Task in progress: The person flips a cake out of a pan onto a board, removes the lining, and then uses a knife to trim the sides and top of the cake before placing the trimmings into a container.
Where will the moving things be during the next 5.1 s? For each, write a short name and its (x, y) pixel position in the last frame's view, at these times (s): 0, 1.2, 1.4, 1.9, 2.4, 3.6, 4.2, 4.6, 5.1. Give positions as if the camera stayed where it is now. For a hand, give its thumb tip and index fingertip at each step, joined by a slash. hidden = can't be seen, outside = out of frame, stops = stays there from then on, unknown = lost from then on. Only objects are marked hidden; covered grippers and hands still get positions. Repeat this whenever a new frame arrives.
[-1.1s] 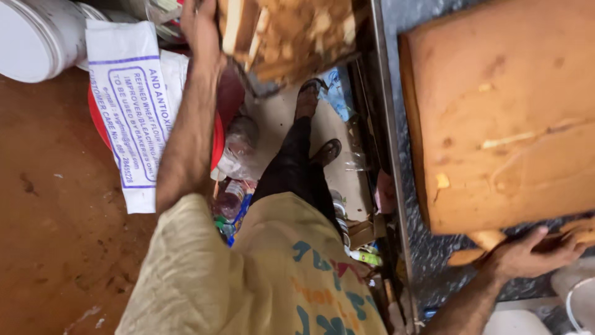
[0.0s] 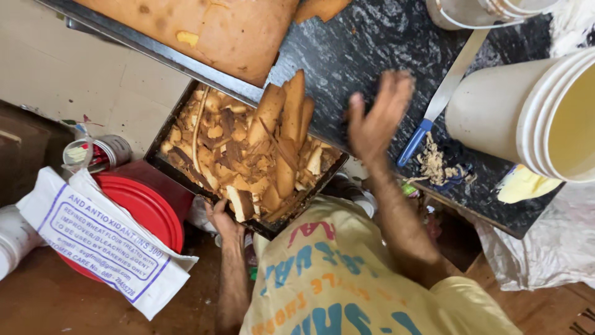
dark baking tray of cake scraps: (246, 152) (241, 155) (231, 155) (227, 153) (226, 150) (40, 2) outside outside hidden
bunch of brown cake crust strips: (284, 116) (284, 116) (261, 124) (247, 134) (235, 123) hidden hidden hidden hidden
left hand: (225, 199)/(212, 185) (230, 206)/(216, 193) (229, 205)/(217, 193) (232, 200)/(220, 190) (225, 196)/(215, 186) (66, 26)/(48, 23) (177, 110)/(158, 94) (166, 99)/(165, 99) (198, 63)/(203, 63)
right hand: (347, 98)/(380, 75) (279, 66)/(284, 31) (267, 147)/(255, 111) (265, 129)/(267, 95) (245, 167)/(243, 125) (197, 126)/(193, 124) (136, 25)/(125, 56) outside outside

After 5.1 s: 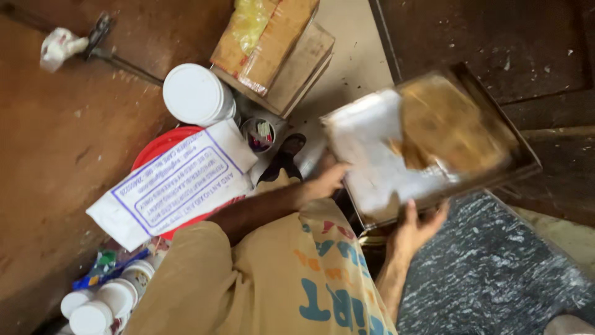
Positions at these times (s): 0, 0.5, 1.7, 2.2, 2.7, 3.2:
silver cake pan with brown lining paper: (428, 144) (297, 72) hidden hidden hidden hidden
left hand: (350, 160)/(346, 156) (284, 111)/(285, 113) (368, 63)/(377, 47) (459, 56)/(473, 51) (481, 128)/(501, 129) (498, 164)/(516, 154)
right hand: (410, 208)/(441, 199) (416, 269)/(429, 262) (521, 262)/(527, 267) (501, 92)/(528, 93) (433, 204)/(446, 216) (438, 301)/(446, 302)

